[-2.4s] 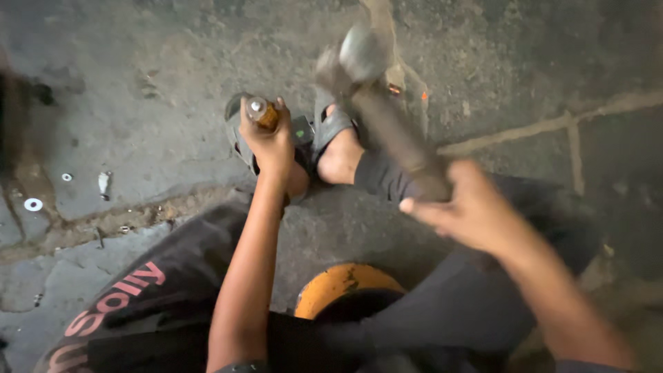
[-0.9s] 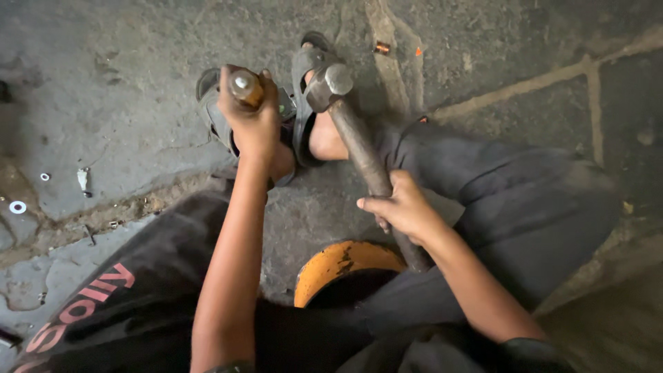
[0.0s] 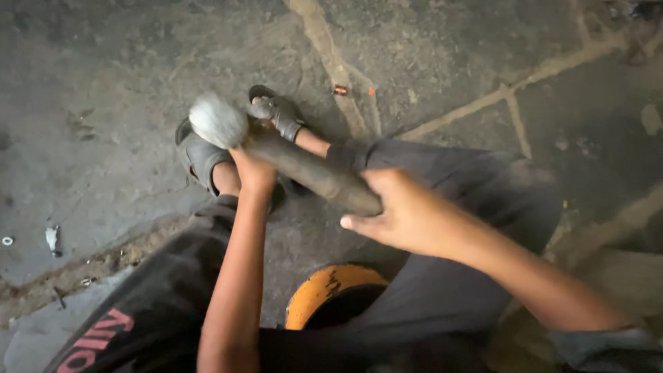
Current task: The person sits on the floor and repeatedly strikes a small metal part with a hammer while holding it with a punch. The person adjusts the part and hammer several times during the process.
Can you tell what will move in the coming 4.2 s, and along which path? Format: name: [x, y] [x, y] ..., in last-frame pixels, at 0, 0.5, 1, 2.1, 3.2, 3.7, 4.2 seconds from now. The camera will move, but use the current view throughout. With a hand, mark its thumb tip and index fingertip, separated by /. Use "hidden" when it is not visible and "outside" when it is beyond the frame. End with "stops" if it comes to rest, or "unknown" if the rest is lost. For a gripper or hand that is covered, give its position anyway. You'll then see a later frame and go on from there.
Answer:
wooden-handled hammer: [285, 157] [268, 139] [348, 180] [339, 136] [340, 148] [303, 127] [370, 160]
orange-handled screwdriver (punch): [222, 146] [220, 152] [196, 127] [263, 132] [222, 125] [235, 133] [254, 91]
left hand: [271, 126]/[263, 125] [241, 144]/[209, 136] [218, 106]/[206, 121] [264, 136]/[251, 127] [244, 115]/[236, 125] [254, 128]/[238, 115] [252, 61]/[222, 27]
right hand: [340, 223]/[341, 195] [353, 222]/[352, 205] [343, 227]/[356, 223] [359, 216]/[376, 207] [356, 208]/[369, 198] [349, 196]/[358, 174] [367, 239]/[370, 221]

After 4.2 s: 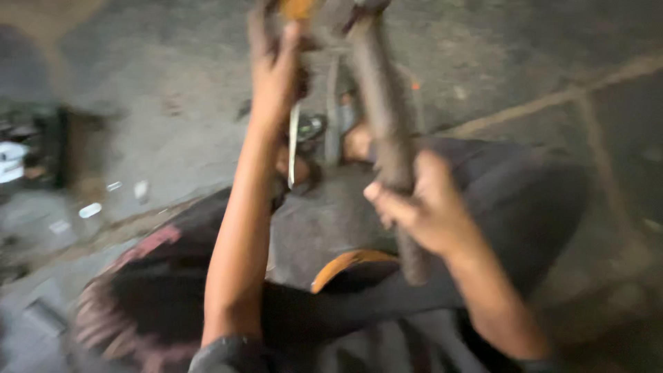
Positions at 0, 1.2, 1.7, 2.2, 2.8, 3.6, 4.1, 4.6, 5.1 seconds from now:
wooden-handled hammer: [385, 114] [395, 84] [393, 129] [354, 129] [237, 129] [284, 175] [258, 177] [240, 125] [270, 118]
orange-handled screwdriver (punch): [295, 62] hidden hidden [342, 68] [306, 77] [306, 93] [287, 83] [265, 94] [270, 96]
right hand: [378, 191]/[384, 177] [401, 126]/[409, 124] [265, 142]/[274, 141] [313, 60]/[322, 71] [285, 80]/[299, 83] [286, 87]/[301, 88] [273, 89]/[282, 81] [251, 94]/[264, 90] [257, 93]/[264, 91]

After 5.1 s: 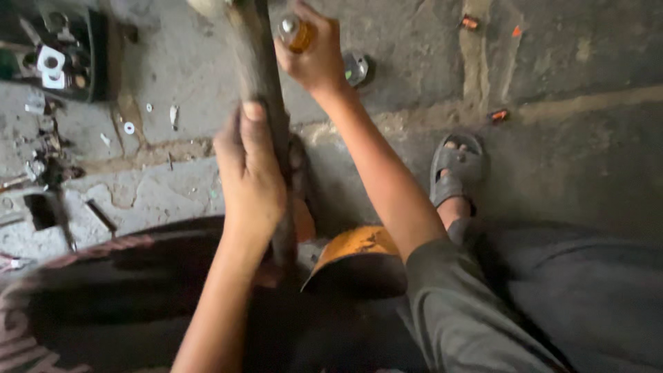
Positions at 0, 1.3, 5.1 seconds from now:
wooden-handled hammer: [261, 88] [247, 93] [306, 149]
left hand: [252, 87]/[279, 111] [244, 78]/[260, 113] [252, 78]/[271, 88]
right hand: [282, 30]/[290, 28] [281, 41]/[291, 42] unknown

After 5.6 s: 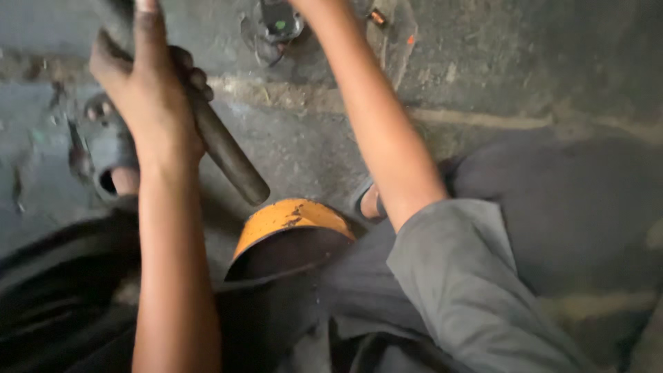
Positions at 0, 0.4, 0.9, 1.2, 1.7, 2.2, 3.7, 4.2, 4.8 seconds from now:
wooden-handled hammer: [181, 88] [206, 104] outside outside outside [218, 26] outside outside [372, 40]
orange-handled screwdriver (punch): hidden hidden outside [280, 1] outside outside outside outside outside
left hand: [142, 6]/[138, 20] [154, 12]/[173, 40] outside outside outside [213, 5]/[234, 34] outside outside outside

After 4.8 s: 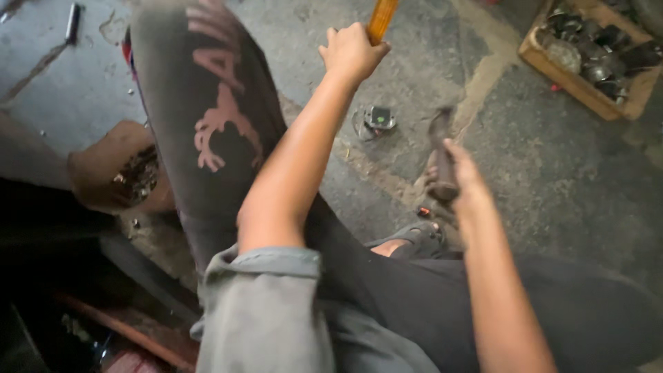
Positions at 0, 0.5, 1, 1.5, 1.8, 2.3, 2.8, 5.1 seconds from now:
wooden-handled hammer: [442, 153] [482, 111] [430, 141] [425, 144] [416, 143] [412, 130] [414, 130] [409, 135]
orange-handled screwdriver (punch): [377, 29] [384, 59] [374, 76] [372, 78] [376, 79] [381, 85] [387, 87] hidden
left hand: [392, 41]/[373, 34] [384, 70]/[384, 46] [385, 83]/[381, 64] [388, 82]/[373, 64] [392, 88]/[376, 69] [388, 98]/[381, 88] [391, 102]/[383, 92] [391, 111]/[391, 101]
right hand: [448, 141]/[437, 158] [440, 142]/[449, 147] [406, 168]/[415, 165] [401, 168]/[413, 166] [396, 169]/[404, 169] [385, 163]/[403, 164] [388, 165]/[400, 168] [391, 164]/[418, 158]

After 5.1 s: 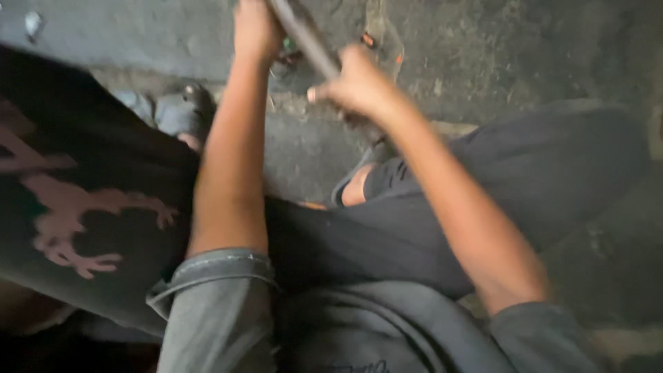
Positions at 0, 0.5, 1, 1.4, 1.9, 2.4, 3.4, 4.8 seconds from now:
wooden-handled hammer: [316, 47] [367, 43] [401, 52] [379, 36] [396, 54] [402, 37] [373, 29] [410, 50]
orange-handled screwdriver (punch): hidden [264, 9] [264, 21] [289, 37] [287, 8] [291, 39] [266, 43] [309, 52]
left hand: [287, 22]/[280, 8] [275, 3]/[265, 2] [273, 22]/[260, 13] [295, 32]/[296, 15] [299, 13]/outside [307, 45]/[302, 32] [281, 58]/[270, 52] [307, 62]/[299, 45]
right hand: [315, 93]/[340, 68] [333, 66]/[352, 52] [358, 57]/[379, 31] [336, 50]/[357, 43] [351, 54]/[376, 58] [359, 41]/[385, 48] [340, 46]/[365, 48] [384, 82]/[387, 91]

